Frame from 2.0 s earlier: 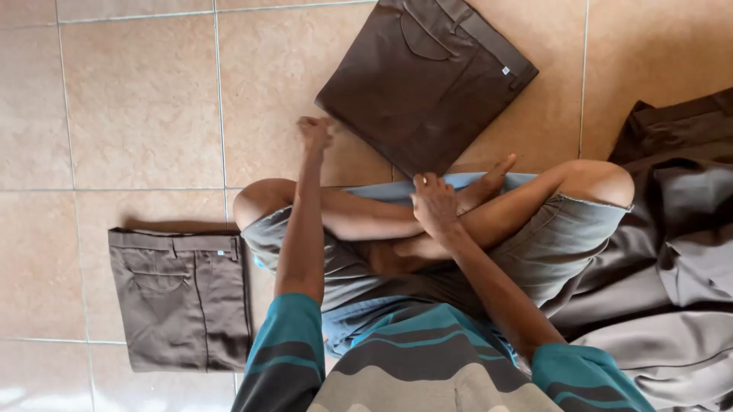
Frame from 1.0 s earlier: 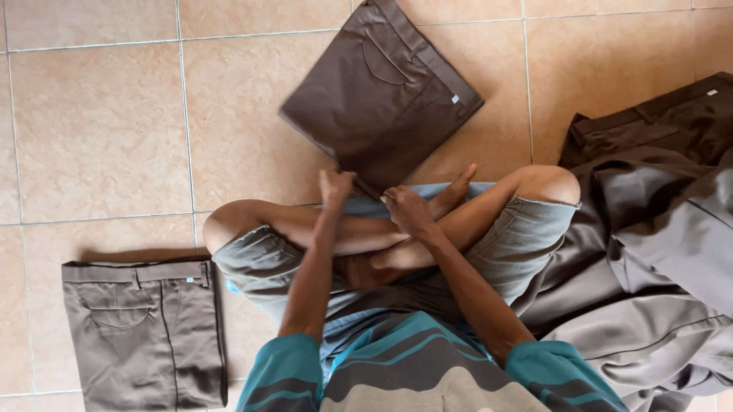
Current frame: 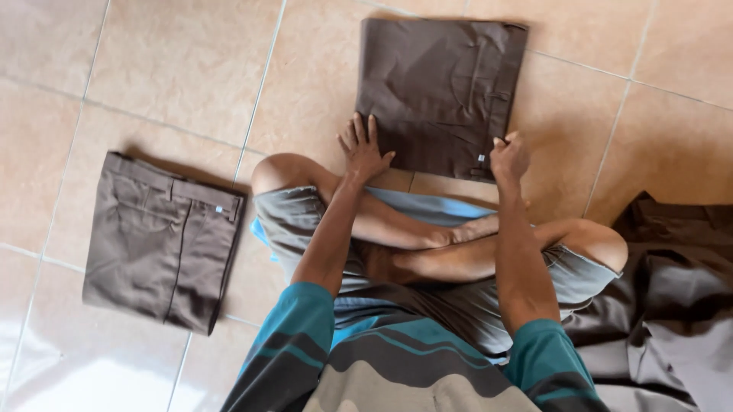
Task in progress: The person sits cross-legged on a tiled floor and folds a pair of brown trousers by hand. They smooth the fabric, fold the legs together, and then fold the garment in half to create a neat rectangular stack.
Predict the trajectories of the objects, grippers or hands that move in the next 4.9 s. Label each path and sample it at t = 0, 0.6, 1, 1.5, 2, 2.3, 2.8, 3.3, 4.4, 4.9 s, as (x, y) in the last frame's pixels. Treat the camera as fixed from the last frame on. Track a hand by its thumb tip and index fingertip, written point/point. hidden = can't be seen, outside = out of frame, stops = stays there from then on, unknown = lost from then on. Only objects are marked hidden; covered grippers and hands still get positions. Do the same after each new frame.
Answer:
left hand: (394, 155)/(371, 115) (401, 132)/(378, 98) (398, 133)/(378, 96) (367, 134)/(355, 129) (363, 138)/(350, 130) (379, 140)/(372, 115) (382, 142)/(374, 115) (372, 129)/(359, 124) (400, 148)/(392, 113) (406, 138)/(394, 108)
right hand: (500, 138)/(509, 137) (467, 134)/(494, 111) (472, 139)/(497, 121) (496, 148)/(516, 151) (499, 153)/(507, 159) (504, 153)/(511, 154) (473, 145)/(499, 123) (505, 136)/(534, 128) (461, 149)/(487, 127) (469, 145)/(492, 124)

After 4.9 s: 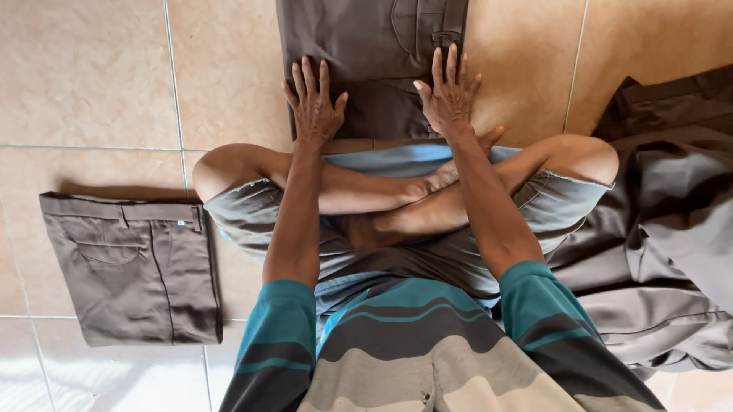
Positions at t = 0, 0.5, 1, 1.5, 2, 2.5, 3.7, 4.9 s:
left hand: (346, 92)/(323, 61) (297, 73)/(283, 73) (300, 77)/(291, 61) (318, 74)/(268, 53) (323, 78)/(299, 56) (297, 80)/(285, 76) (308, 83)/(292, 70) (302, 71)/(285, 82)
right hand: (418, 81)/(438, 49) (442, 68)/(466, 54) (441, 67)/(463, 50) (430, 64)/(469, 46) (439, 63)/(462, 46) (450, 73)/(463, 71) (439, 72)/(454, 70) (448, 62)/(466, 64)

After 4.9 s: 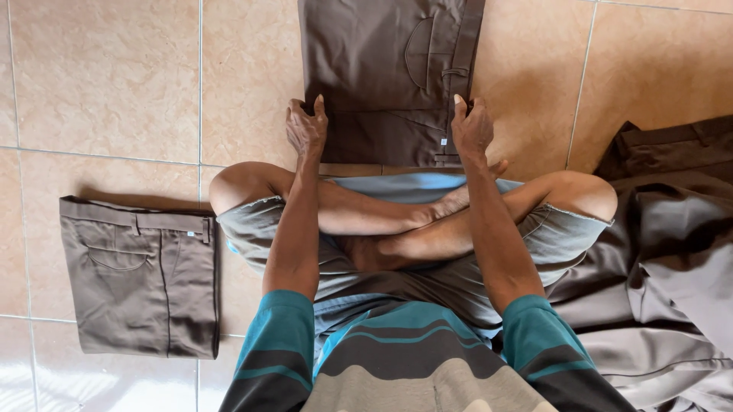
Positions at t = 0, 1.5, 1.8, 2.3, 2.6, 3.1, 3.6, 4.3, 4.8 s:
folded brown trousers: (389, 78) (390, 80) (379, 84) (194, 131) (34, 290) (103, 316) (130, 301) (146, 286) (146, 286)
left hand: (320, 96)/(303, 106) (321, 96)/(308, 91) (311, 96)/(297, 92) (104, 196)/(115, 195) outside (126, 378)/(139, 369) (161, 350)/(166, 358) (164, 339)/(154, 379) (185, 174)/(124, 178)
right hand: (458, 96)/(475, 99) (450, 85)/(468, 78) (444, 67)/(452, 63) (262, 50)/(276, 53) (44, 187)/(67, 180) (111, 250)/(115, 229) (175, 242)/(164, 236) (182, 236)/(164, 221) (326, 133)/(332, 100)

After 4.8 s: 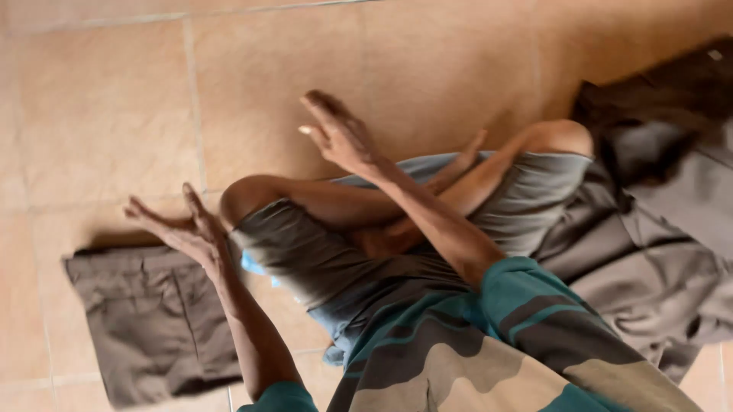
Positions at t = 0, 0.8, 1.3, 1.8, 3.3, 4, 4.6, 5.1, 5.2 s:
loose brown trousers: (676, 160) (676, 160) (677, 207) (654, 193) (342, 109) (338, 104) (333, 110) (338, 107) (339, 108)
left hand: (185, 186)/(130, 199) (723, 191)/outside (656, 173)/(642, 165) (646, 179)/(647, 152) (334, 134)/(290, 131) (344, 130)/(333, 106) (313, 146)/(292, 100) (313, 105)/(306, 106) (336, 88)/(328, 95)
right hand: (306, 128)/(306, 97) outside (694, 238)/(706, 251) (588, 194)/(596, 195) (403, 148)/(422, 101) (373, 192)/(372, 163) (405, 117)/(411, 78) (380, 165)/(384, 163) (372, 174)/(383, 173)

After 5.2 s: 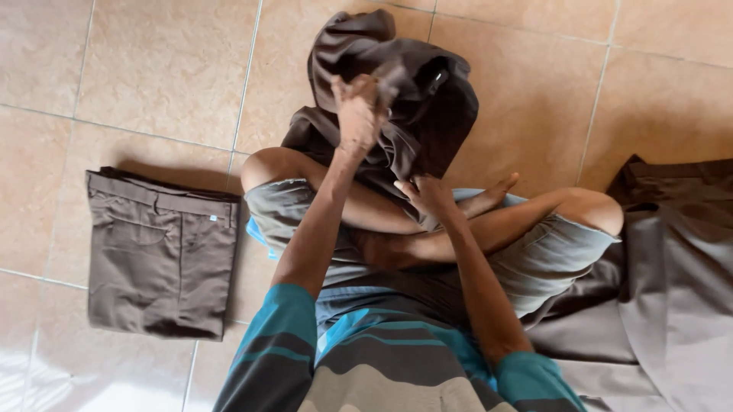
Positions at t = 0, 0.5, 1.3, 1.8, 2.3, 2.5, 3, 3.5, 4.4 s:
loose brown trousers: (387, 109) (390, 115) (404, 119) (399, 113) (399, 122) (402, 118) (387, 120) (389, 121) (398, 121)
left hand: (391, 90)/(382, 95) (396, 147)/(373, 117) (452, 185)/(439, 118) (432, 120)/(430, 126) (409, 161)/(405, 133) (419, 140)/(411, 108) (443, 169)/(443, 142) (329, 110)/(334, 110) (390, 113)/(386, 110)
right hand: (400, 183)/(411, 185) (433, 146)/(453, 134) (483, 137)/(487, 131) (447, 165)/(446, 143) (447, 163)/(451, 146) (454, 159)/(456, 141) (444, 166)/(439, 154) (434, 192)/(460, 203) (416, 233)/(411, 235)

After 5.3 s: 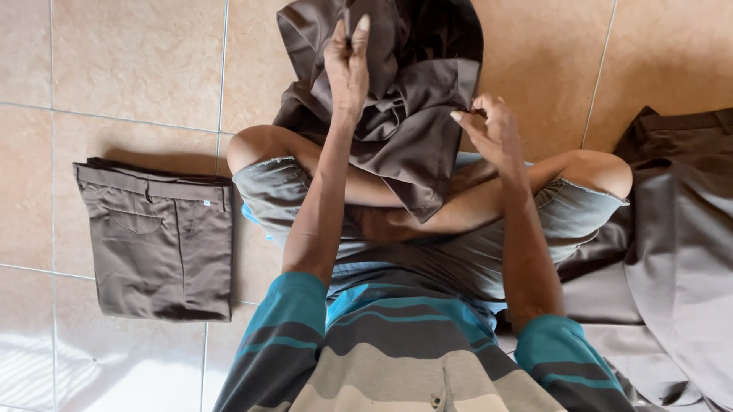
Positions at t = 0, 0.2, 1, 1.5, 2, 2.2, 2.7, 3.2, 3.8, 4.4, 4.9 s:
loose brown trousers: (389, 92) (409, 88) (402, 75) (393, 79) (374, 77) (360, 74) (420, 34) (430, 48) (422, 60) (413, 49) (418, 55)
left hand: (363, 24)/(359, 44) outside/(429, 21) (471, 89)/(474, 60) (457, 115)/(474, 84) (452, 86)/(450, 71) (460, 81)/(457, 58) outside (263, 59)/(249, 63) (222, 77)/(212, 78) (199, 83)/(187, 93) (204, 87)/(189, 100)
right hand: (456, 114)/(474, 114) (480, 117)/(496, 119) (492, 126)/(492, 115) (478, 116)/(478, 107) (485, 98)/(497, 62) (377, 195)/(371, 151) (515, 105)/(517, 110) (392, 140)/(397, 107) (488, 100)/(499, 92) (456, 87)/(464, 73) (511, 105)/(542, 116)

